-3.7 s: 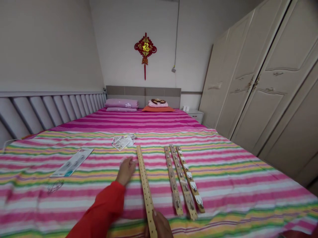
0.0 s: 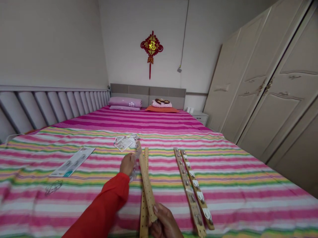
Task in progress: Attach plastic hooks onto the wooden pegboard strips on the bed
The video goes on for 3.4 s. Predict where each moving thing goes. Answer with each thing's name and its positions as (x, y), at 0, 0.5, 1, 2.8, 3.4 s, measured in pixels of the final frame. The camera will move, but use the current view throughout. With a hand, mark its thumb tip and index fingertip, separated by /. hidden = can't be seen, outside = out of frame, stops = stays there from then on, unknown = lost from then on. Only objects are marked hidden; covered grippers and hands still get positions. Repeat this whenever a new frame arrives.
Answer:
wooden pegboard strip: (145, 176) (149, 180) (153, 184) (150, 183) (150, 183)
wooden pegboard strip: (187, 186) (187, 186) (187, 186) (186, 185) (180, 183)
left hand: (133, 154)/(135, 156) (131, 147)/(133, 149) (132, 152)/(132, 153) (152, 186)/(153, 175) (157, 185)/(156, 177)

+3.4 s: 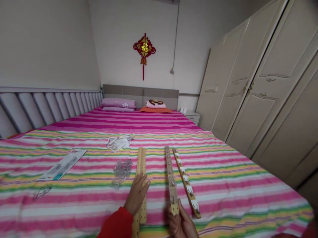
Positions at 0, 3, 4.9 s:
wooden pegboard strip: (170, 178) (132, 170) hidden
left hand: (149, 181)/(148, 174) (131, 155)/(132, 153) (122, 149)/(124, 148)
right hand: (176, 201)/(173, 203) (137, 187)/(139, 195) unknown

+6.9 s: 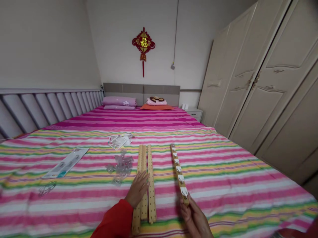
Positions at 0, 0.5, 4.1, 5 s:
wooden pegboard strip: (179, 171) (140, 163) (149, 174) (163, 176)
left hand: (148, 183)/(149, 175) (146, 175)/(142, 165) (123, 149)/(126, 146) (148, 180)/(150, 175)
right hand: (184, 196)/(185, 197) (144, 179)/(141, 183) (163, 198)/(159, 190) (171, 195)/(169, 186)

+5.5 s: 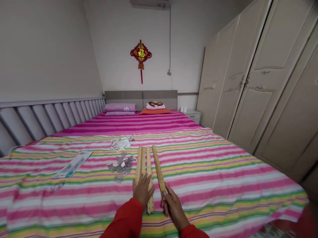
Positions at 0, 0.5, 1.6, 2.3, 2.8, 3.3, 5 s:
left hand: (153, 186)/(152, 175) (153, 186)/(151, 175) (146, 176)/(144, 176) (146, 179)/(143, 176) (146, 181)/(143, 177) (145, 182)/(143, 179) unknown

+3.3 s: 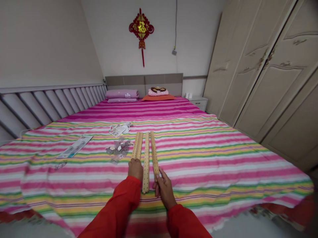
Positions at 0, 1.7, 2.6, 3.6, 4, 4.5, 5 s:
right hand: (157, 173)/(158, 167) (157, 174)/(158, 167) (157, 174)/(158, 167) (157, 174)/(159, 167) (159, 174)/(162, 168) (152, 176)/(155, 167) (148, 188)/(151, 176)

